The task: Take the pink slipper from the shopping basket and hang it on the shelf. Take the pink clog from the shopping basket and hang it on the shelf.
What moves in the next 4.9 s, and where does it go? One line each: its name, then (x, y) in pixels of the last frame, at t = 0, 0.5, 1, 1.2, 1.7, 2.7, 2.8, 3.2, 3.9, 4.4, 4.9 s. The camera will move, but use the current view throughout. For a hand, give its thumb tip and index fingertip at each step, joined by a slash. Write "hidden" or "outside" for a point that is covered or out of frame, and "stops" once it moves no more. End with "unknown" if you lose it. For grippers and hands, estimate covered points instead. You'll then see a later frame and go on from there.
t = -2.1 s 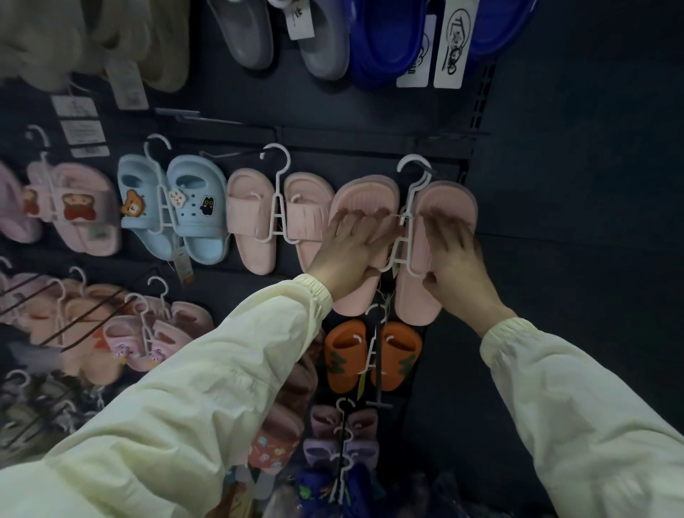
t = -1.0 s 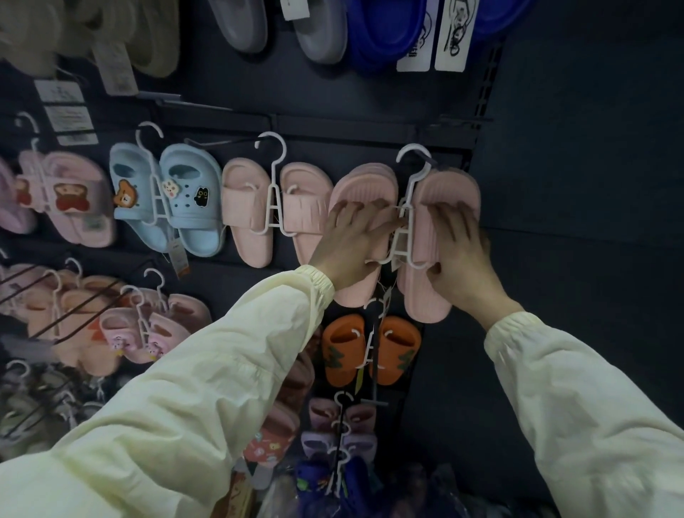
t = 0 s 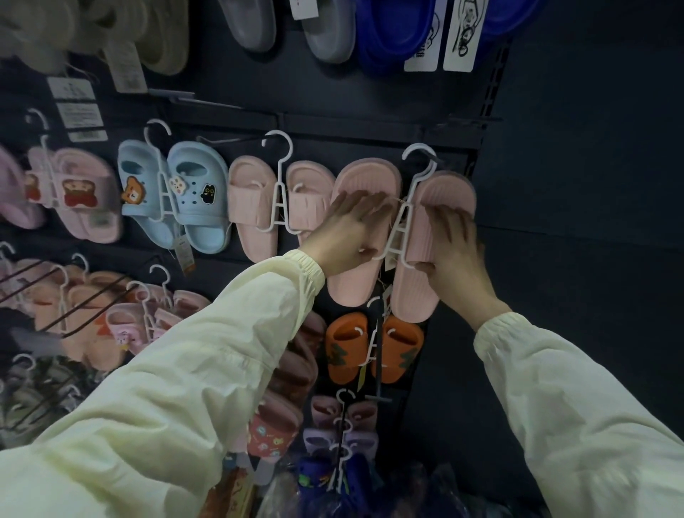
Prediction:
pair of pink slippers on a hanger: (400, 237) (406, 237) (407, 240) (406, 240) (398, 256) (398, 256) (398, 256) (398, 256) hidden hidden hidden
left hand: (369, 249)/(385, 200) (374, 256)/(384, 211) (378, 260)/(388, 217) (378, 270)/(388, 218) (351, 312)/(353, 253) outside outside outside outside outside outside
right hand: (424, 270)/(433, 214) (437, 266)/(437, 211) (433, 268)/(439, 209) (428, 277)/(440, 218) (406, 316)/(419, 262) outside outside outside outside outside outside

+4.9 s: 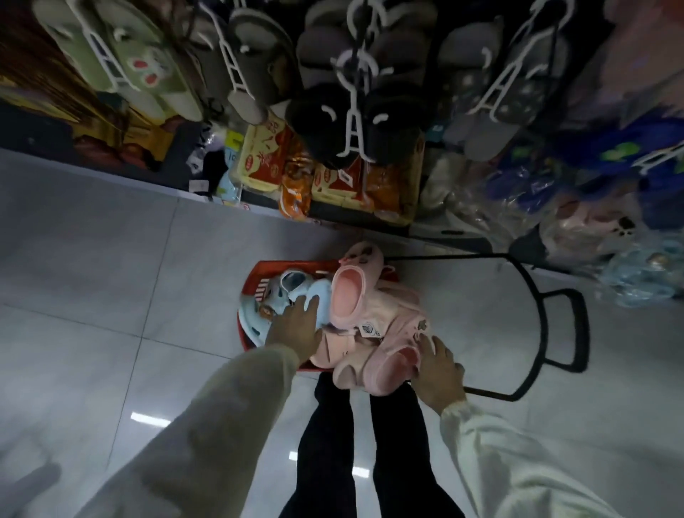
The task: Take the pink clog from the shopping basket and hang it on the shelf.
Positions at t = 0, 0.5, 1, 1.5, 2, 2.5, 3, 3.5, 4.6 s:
pink clog with cartoon charms: (354, 284) (357, 284) (356, 294) (330, 328) (330, 338) (329, 340) (327, 335) (321, 336) (321, 345)
pink clog with cartoon charms: (395, 355) (395, 352) (399, 346) (373, 336) (371, 335) (367, 330) (370, 332) (363, 340) (364, 348)
white plastic shoe hanger: hidden hidden (377, 271) (377, 271) (377, 271) (377, 271) (368, 268) (362, 276) (364, 286)
left hand: (319, 326)/(314, 292) (345, 279)/(348, 279) (348, 292)/(356, 286) (327, 350)/(337, 331) (348, 348)/(366, 342) (330, 354)/(340, 344) (334, 351)/(341, 344) (329, 358)/(332, 357) (330, 369)/(333, 364)
right hand: (408, 359)/(421, 335) (413, 356)/(420, 337) (411, 350)/(419, 325) (376, 340)/(374, 314) (365, 342)/(367, 320) (357, 331)/(356, 313) (363, 275)/(361, 268) (379, 293)/(362, 281) (376, 299)/(376, 292)

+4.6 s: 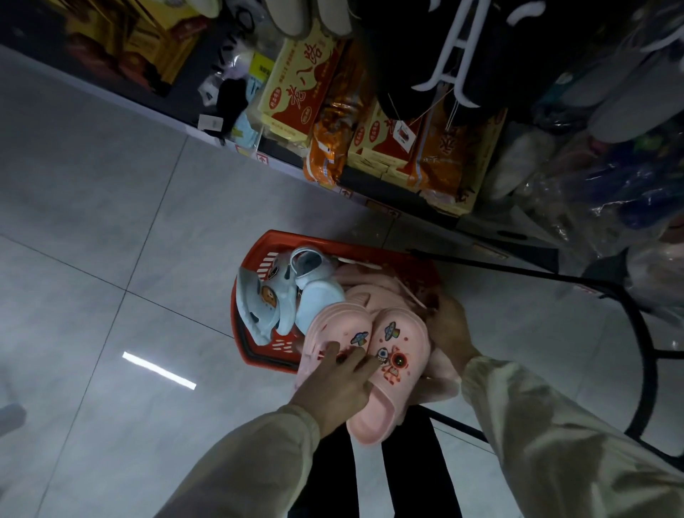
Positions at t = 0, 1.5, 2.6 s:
pink clog with cartoon charms: (331, 355) (285, 359) hidden
pink clog with cartoon charms: (389, 372) (477, 354) hidden
white plastic shoe hanger: (395, 283) (494, 191) hidden
left hand: (340, 394)/(345, 390) (332, 361)/(380, 308) unknown
right hand: (414, 307)/(416, 298) (511, 459)/(574, 306) unknown

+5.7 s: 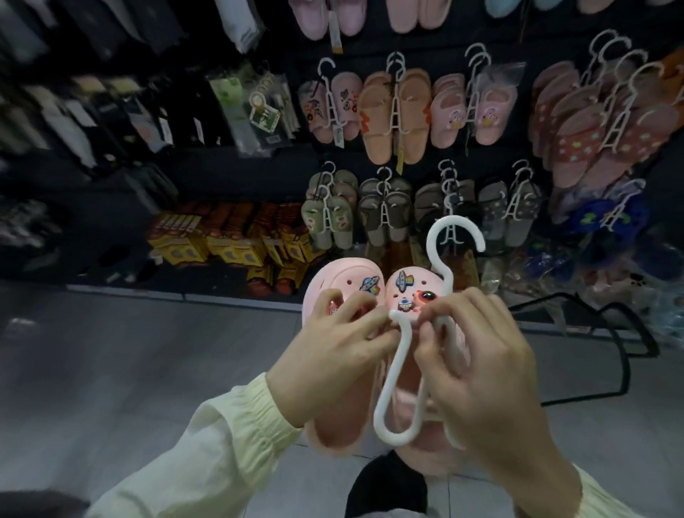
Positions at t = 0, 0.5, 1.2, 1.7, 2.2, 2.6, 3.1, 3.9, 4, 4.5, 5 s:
pink clog with cartoon charms: (342, 347) (271, 306) (210, 217) (209, 177) (216, 180) (214, 186) (219, 206) (233, 206) (230, 203) (236, 228) (235, 202)
pink clog with cartoon charms: (419, 358) (332, 303) (254, 220) (253, 217) (297, 220) (281, 233) (260, 251) (263, 248) (266, 243) (302, 229) (251, 242)
white plastic shoe hanger: (427, 336) (325, 281) (266, 196) (255, 195) (267, 198) (267, 214) (249, 216) (266, 210) (270, 212) (270, 221) (271, 199)
left hand: (377, 340)/(394, 331) (294, 293)/(304, 288) (225, 205)/(231, 203) (223, 172)/(234, 167) (236, 188)/(244, 177) (238, 193)/(248, 186) (239, 213)/(248, 201) (241, 230)/(254, 210) (241, 224)/(249, 199) (249, 233)/(249, 220) (249, 217)/(251, 213)
right hand: (422, 327)/(420, 325) (305, 291)/(312, 254) (255, 200)/(261, 196) (243, 191)/(259, 203) (269, 199)/(268, 195) (263, 219)/(261, 214) (240, 210)/(240, 217) (260, 205)/(253, 208) (263, 205)/(258, 209) (279, 208)/(265, 201) (275, 178)/(268, 173)

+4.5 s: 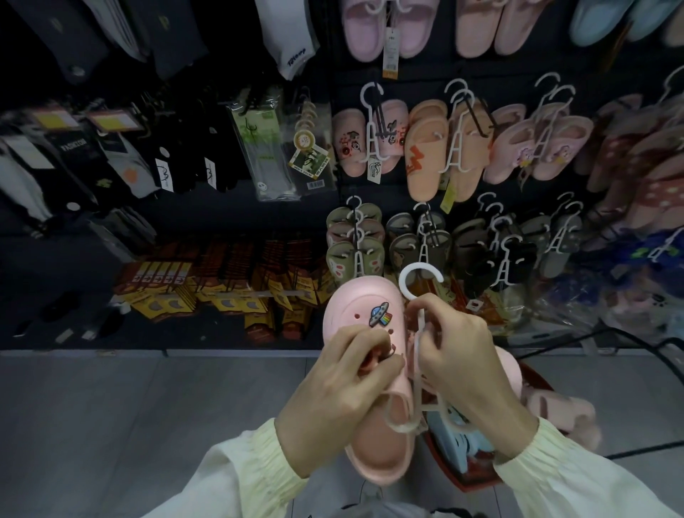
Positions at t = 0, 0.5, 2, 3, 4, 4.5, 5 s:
pink clog with cartoon charms: (369, 368) (362, 327) (376, 278) (385, 284) (348, 277) stops
pink clog with cartoon charms: (494, 376) (413, 401) (375, 417) (390, 424) (354, 418) (360, 427) (364, 434)
white plastic shoe hanger: (420, 352) (423, 321) (434, 282) (450, 276) (421, 269) (423, 265) (426, 260)
left hand: (391, 375)/(391, 356) (393, 353)/(393, 345) (406, 350)/(403, 271) (424, 356)/(415, 299) (393, 330)/(379, 293) unknown
right hand: (425, 328)/(407, 321) (423, 287)/(411, 280) (435, 256)/(430, 243) (455, 256)/(452, 241) (361, 348)/(346, 325) unknown

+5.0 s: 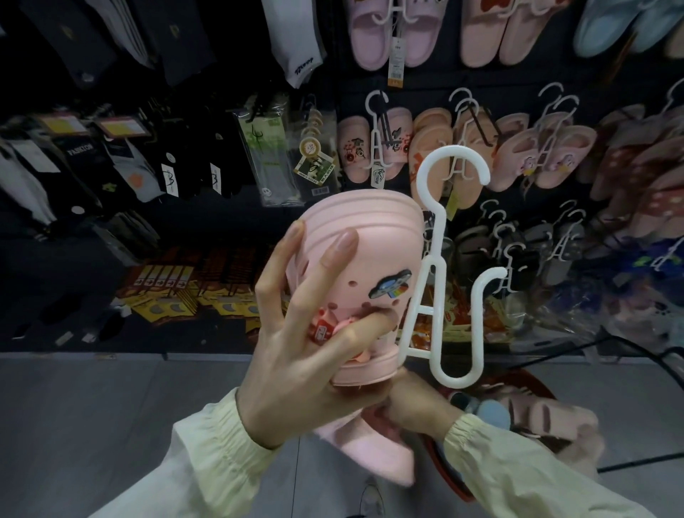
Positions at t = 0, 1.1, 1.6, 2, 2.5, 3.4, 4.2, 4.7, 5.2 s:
pink clog with cartoon charms: (358, 286) (339, 301) (357, 313) (339, 300) (346, 266) (415, 272) (374, 240) (361, 213) (354, 191)
pink clog with cartoon charms: (369, 443) (420, 344) (445, 289) (436, 294) (460, 288) (510, 273) (438, 228) (406, 195) (400, 181)
white plastic shoe hanger: (438, 272) (401, 294) (414, 310) (397, 290) (410, 253) (474, 247) (411, 221) (387, 194) (384, 173)
left hand: (414, 358)/(393, 309) (381, 362)/(363, 312) (391, 375)/(383, 325) (382, 357)/(371, 309) (392, 318)/(379, 276) (462, 316)/(455, 281) (403, 273)/(396, 238) (375, 239)/(379, 208) (372, 224)/(372, 186)
right hand: (370, 408)/(349, 399) (437, 318)/(438, 301) (480, 283)/(474, 254) (476, 291)/(468, 266) (474, 312)/(474, 280) (540, 275)/(531, 258) (423, 168)/(419, 164) (401, 155)/(395, 156) (398, 144)/(390, 141)

